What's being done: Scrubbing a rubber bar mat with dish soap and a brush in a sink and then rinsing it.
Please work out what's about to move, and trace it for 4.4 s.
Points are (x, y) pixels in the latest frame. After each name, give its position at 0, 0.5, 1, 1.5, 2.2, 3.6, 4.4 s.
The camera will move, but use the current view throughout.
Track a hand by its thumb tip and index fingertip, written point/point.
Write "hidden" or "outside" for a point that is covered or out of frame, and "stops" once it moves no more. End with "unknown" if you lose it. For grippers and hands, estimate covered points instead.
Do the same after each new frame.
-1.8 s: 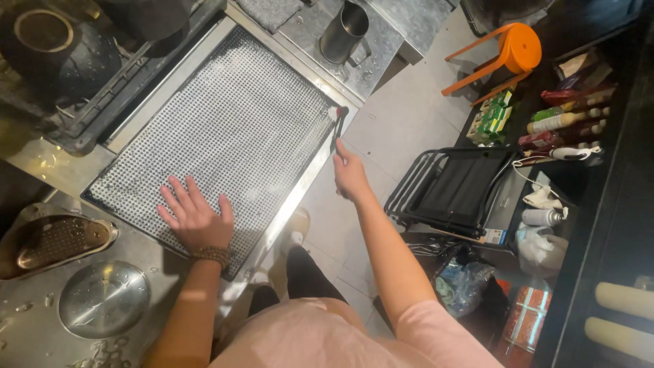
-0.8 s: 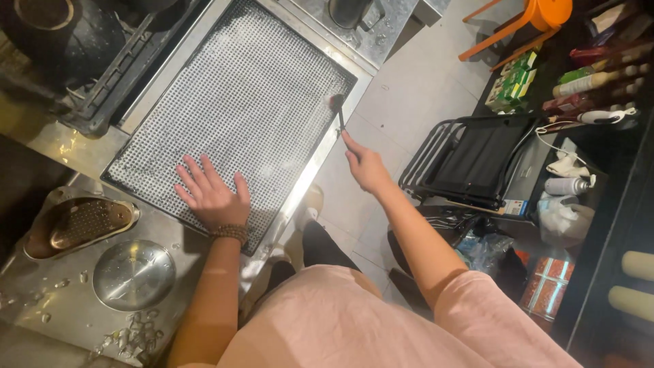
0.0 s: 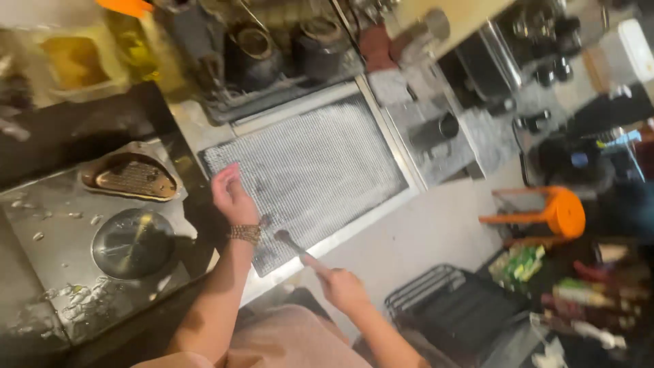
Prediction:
black long-handled scrub brush: (296, 248) (325, 231) (391, 207) (404, 197) (312, 248) (338, 213) (191, 233)
left hand: (236, 177)/(232, 168) (259, 170)/(256, 154) (267, 214)/(254, 169) (268, 218)/(257, 173) (267, 198)/(257, 174) (63, 240)/(57, 229) outside
right hand: (321, 277)/(309, 256) (347, 257)/(336, 237) (400, 233)/(396, 218) (409, 230)/(406, 211) (345, 273)/(325, 251) (346, 236)/(348, 206) (181, 281)/(204, 241)

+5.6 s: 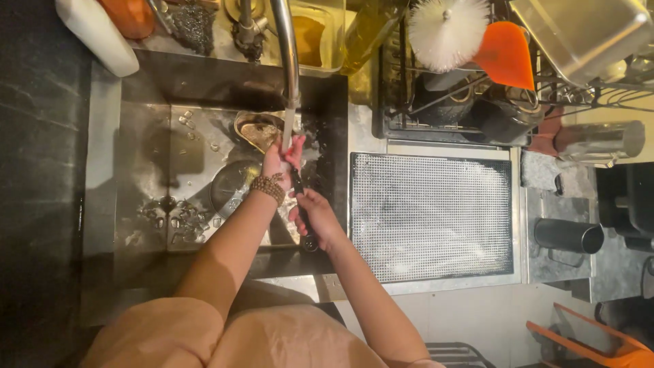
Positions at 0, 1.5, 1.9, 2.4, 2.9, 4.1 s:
black rubber bar mat: (431, 217) (431, 217) (431, 217) (431, 217) (431, 217) (410, 221)
black long-handled scrub brush: (300, 199) (294, 204) (323, 226) (366, 118) (363, 102) (363, 102)
left hand: (281, 135)/(295, 137) (285, 123)/(301, 119) (307, 132)/(315, 137) (309, 141)/(303, 164) (339, 202)/(340, 199) (333, 198)/(321, 199)
right hand: (300, 194)/(295, 198) (297, 230)/(293, 222) (336, 253)/(330, 246) (364, 143)/(374, 123) (406, 170)/(415, 157) (497, 237)/(512, 229)

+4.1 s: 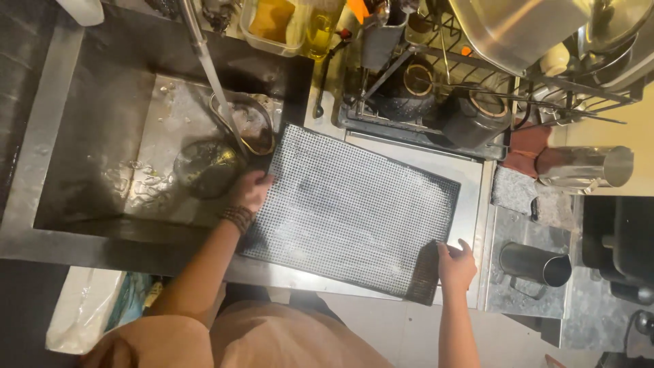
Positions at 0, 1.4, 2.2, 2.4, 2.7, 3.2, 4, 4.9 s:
black rubber bar mat: (349, 213) (290, 206) (206, 178) (197, 179) (235, 184) (260, 198) (279, 203) (278, 194)
left hand: (273, 176)/(263, 177) (232, 149)/(236, 158) (124, 143)/(130, 160) (112, 152)/(121, 165) (154, 151)/(159, 163) (186, 158)/(196, 165) (217, 145)/(226, 147) (243, 129)/(241, 136)
right hand: (441, 244)/(461, 239) (325, 249)/(333, 241) (276, 211)/(280, 204) (268, 214)/(272, 208) (289, 225)/(294, 220) (304, 246)/(307, 241) (309, 260)/(315, 254) (303, 254)/(311, 247)

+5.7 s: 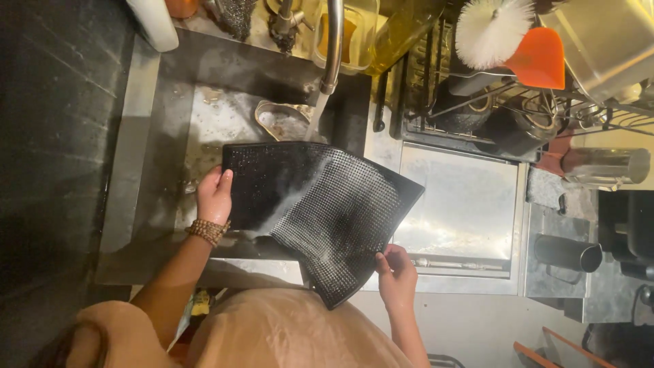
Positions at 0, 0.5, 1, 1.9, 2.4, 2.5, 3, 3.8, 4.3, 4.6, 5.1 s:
black rubber bar mat: (319, 210) (288, 207) (264, 200) (254, 185) (242, 180) (240, 178) (225, 168) (215, 156) (211, 150) (219, 149) (237, 127)
left hand: (230, 172)/(235, 171) (192, 174)/(187, 171) (151, 177)/(152, 174) (137, 180)/(135, 177) (116, 185)/(117, 182) (114, 185)/(111, 182) (97, 197)/(90, 192) (96, 197)/(91, 191) (95, 198)/(90, 192) (100, 185)/(99, 177) (119, 115)/(128, 116)
right hand: (378, 255)/(382, 252) (354, 250)/(360, 247) (340, 241)/(345, 239) (333, 218)/(337, 213) (322, 214)/(328, 208) (320, 212)/(325, 206) (313, 206)/(309, 191) (310, 172)/(308, 161) (313, 157)/(317, 154) (315, 152)/(319, 150) (339, 141)/(341, 136)

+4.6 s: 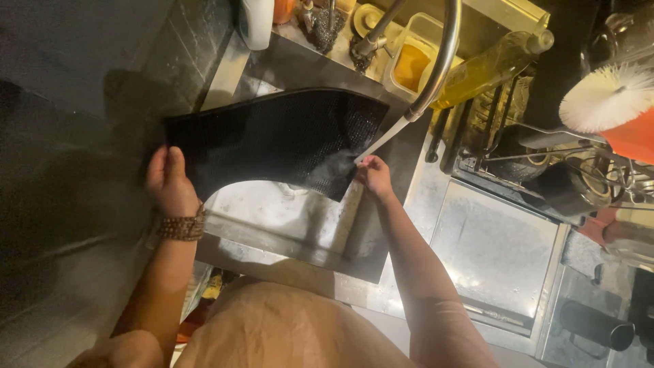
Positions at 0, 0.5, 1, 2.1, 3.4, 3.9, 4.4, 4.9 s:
black rubber bar mat: (278, 141) (301, 124) (305, 101) (306, 138) (360, 149) (357, 144) (365, 176) (347, 173)
left hand: (175, 150)/(173, 143) (211, 91)/(216, 93) (194, 54)/(195, 48) (295, 104)/(300, 104) (349, 94)/(349, 83) (382, 118)/(350, 114) (365, 148)/(366, 150) (334, 152)/(344, 157)
right hand: (359, 163)/(364, 162) (387, 157)/(390, 153) (405, 149)/(410, 146) (346, 160)/(345, 161) (402, 142)/(379, 142) (352, 150)/(377, 133) (392, 217)/(387, 218) (472, 291)/(474, 292)

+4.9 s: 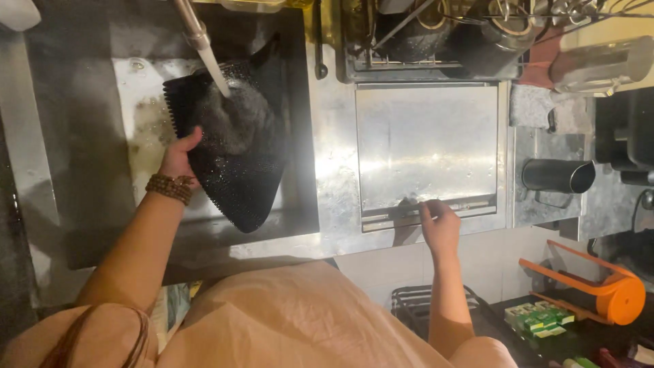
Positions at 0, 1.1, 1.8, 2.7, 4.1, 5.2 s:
black rubber bar mat: (233, 141) (232, 135) (237, 119) (192, 91) (193, 118) (174, 146)
left hand: (201, 126)/(222, 125) (173, 89)/(186, 88) (176, 58)/(186, 94) (156, 48)/(193, 40) (190, 107)/(203, 90) (142, 153)/(148, 152)
right hand: (422, 203)/(426, 203) (269, 126)/(252, 135) (275, 102)/(254, 108) (187, 99)/(224, 51) (369, 174)/(391, 149) (238, 77)/(233, 74)

